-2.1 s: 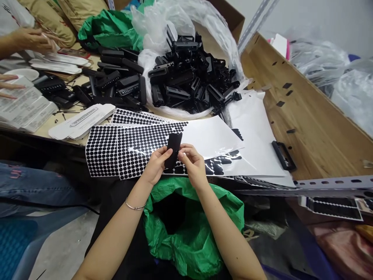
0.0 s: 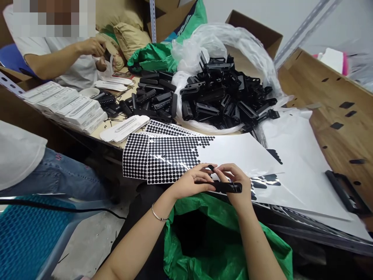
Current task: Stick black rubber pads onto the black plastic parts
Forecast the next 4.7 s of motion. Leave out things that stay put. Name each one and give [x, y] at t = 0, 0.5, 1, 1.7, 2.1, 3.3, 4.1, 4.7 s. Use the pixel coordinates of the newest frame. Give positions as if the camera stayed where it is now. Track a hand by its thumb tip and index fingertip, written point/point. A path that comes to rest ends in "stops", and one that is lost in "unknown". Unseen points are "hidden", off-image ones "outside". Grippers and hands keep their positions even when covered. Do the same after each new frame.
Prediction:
black plastic part: [224, 187] [189, 154] [197, 158] stops
black rubber pad: hidden [227, 166] [207, 170] stops
left hand: [218, 188]/[215, 186] [191, 154]/[189, 153] [199, 163]/[194, 159] [200, 165]/[195, 160] stops
right hand: [215, 167]/[217, 171] [230, 167]/[229, 171] [209, 172]/[209, 176] [209, 171]/[209, 174] [209, 171]/[209, 175] [213, 171]/[211, 175] [210, 171]/[209, 175] [210, 172]/[209, 176]

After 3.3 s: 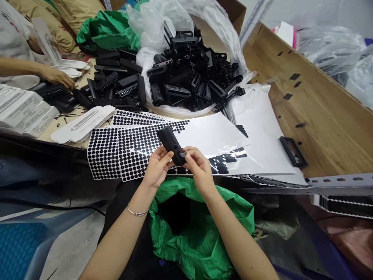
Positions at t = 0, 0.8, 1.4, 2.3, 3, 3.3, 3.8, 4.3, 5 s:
black plastic part: [171, 145] [170, 145] [171, 146] [171, 146] [170, 146] [176, 147] [182, 153] [178, 153] [206, 210]
left hand: [173, 150]/[169, 146] [173, 151]/[169, 147] [173, 151]/[169, 148] [174, 151]/[170, 147] [175, 151]/[171, 146] [179, 154]/[177, 148] [183, 156]/[181, 150] [177, 156]/[176, 151] [206, 224]/[205, 212]
right hand: [186, 153]/[185, 159] [183, 155]/[183, 159] [183, 155]/[184, 159] [183, 155]/[184, 159] [183, 155]/[191, 163] [182, 158]/[195, 153] [184, 155]/[178, 147] [178, 165]/[176, 151] [233, 144]/[221, 143]

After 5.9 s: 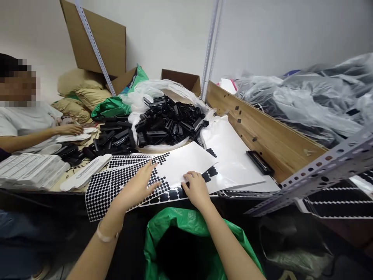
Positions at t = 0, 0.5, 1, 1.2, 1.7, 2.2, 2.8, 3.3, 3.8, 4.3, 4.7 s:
black plastic part: hidden hidden hidden [130, 145] [161, 188] [160, 178] [158, 178] [159, 180] [164, 184] [159, 184] [163, 190]
black plastic part: hidden hidden hidden [143, 141] [138, 151] stops
left hand: [160, 177]/[158, 161] [148, 140]/[144, 138] unknown
right hand: [183, 180]/[181, 177] [167, 188]/[162, 181] [167, 183]/[166, 184] [168, 182]/[167, 184] [167, 179]/[167, 181] [165, 181]/[166, 184] [164, 180]/[165, 182] [163, 181]/[168, 185] [163, 182]/[162, 180] [188, 172]/[185, 171] [213, 177]/[215, 175]

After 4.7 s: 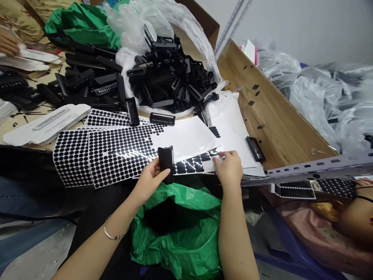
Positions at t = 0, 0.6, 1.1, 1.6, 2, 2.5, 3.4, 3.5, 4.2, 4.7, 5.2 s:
black plastic part: [166, 164] [162, 165] [164, 167] [170, 178] [170, 177] [169, 171] [165, 163] [165, 161] [159, 156] stops
black rubber pad: hidden [211, 151] [204, 157] [183, 162] [184, 161] [180, 159] [184, 156] [184, 158] [162, 169] stops
left hand: [170, 168]/[171, 157] [167, 163]/[167, 155] [168, 168]/[171, 160] [173, 184]/[182, 169] [172, 181]/[181, 167] [169, 171]/[176, 160] [171, 163]/[173, 154] [169, 160]/[171, 154] [155, 147]/[163, 154] stops
right hand: [215, 157]/[216, 154] [213, 156]/[211, 151] [208, 155]/[204, 151] [183, 163]/[181, 161] [180, 159]/[181, 146] [177, 156]/[179, 155] [185, 156]/[189, 154] [185, 159]/[191, 152] [162, 167]/[172, 162] stops

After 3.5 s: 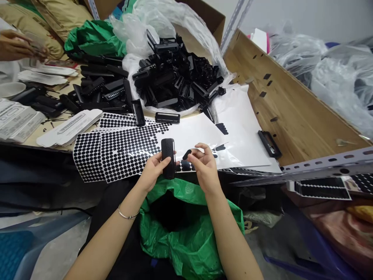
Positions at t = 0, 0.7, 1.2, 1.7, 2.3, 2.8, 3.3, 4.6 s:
black rubber pad: [187, 154] [166, 165] stops
left hand: [172, 156]/[175, 151] [159, 145]/[167, 151] [160, 145]/[169, 150] [160, 145]/[169, 151] [161, 145]/[169, 151] [161, 145]/[168, 152] [161, 145]/[168, 153] [162, 148]/[169, 153]
right hand: [187, 154]/[194, 148] [166, 163]/[176, 159] [166, 162]/[177, 159] [166, 161]/[178, 159] [166, 162]/[178, 161] [165, 162]/[177, 161] [165, 162]/[178, 162] [165, 164]/[179, 165]

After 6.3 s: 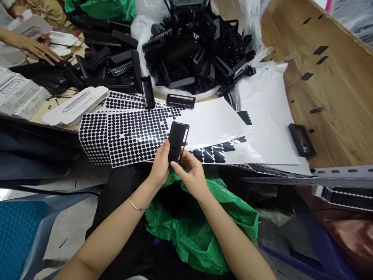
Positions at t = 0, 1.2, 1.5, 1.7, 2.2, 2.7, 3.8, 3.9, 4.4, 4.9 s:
black plastic part: [178, 142] [202, 141] [165, 201] [165, 203] [177, 199] hidden hidden hidden hidden hidden
black plastic part: [147, 93] [147, 93] [147, 93] [148, 90] [152, 104] [173, 132] [184, 142] [184, 142] [186, 140] [185, 131]
left hand: [168, 136]/[183, 140] [172, 138]/[169, 132] [162, 116]/[158, 106] [160, 102]/[152, 90] [156, 112]/[157, 108] [178, 138]/[179, 124] [185, 151]/[188, 142] [186, 152]/[188, 142] [189, 152]/[188, 143] [189, 142]/[187, 133]
right hand: [171, 161]/[172, 158] [187, 155]/[189, 145] [172, 219]/[172, 198] [172, 219]/[176, 206] [175, 216]/[175, 197] [180, 150]/[177, 153] [189, 146]/[189, 148] [189, 146]/[189, 148] [189, 146]/[190, 149] [190, 134]/[204, 134]

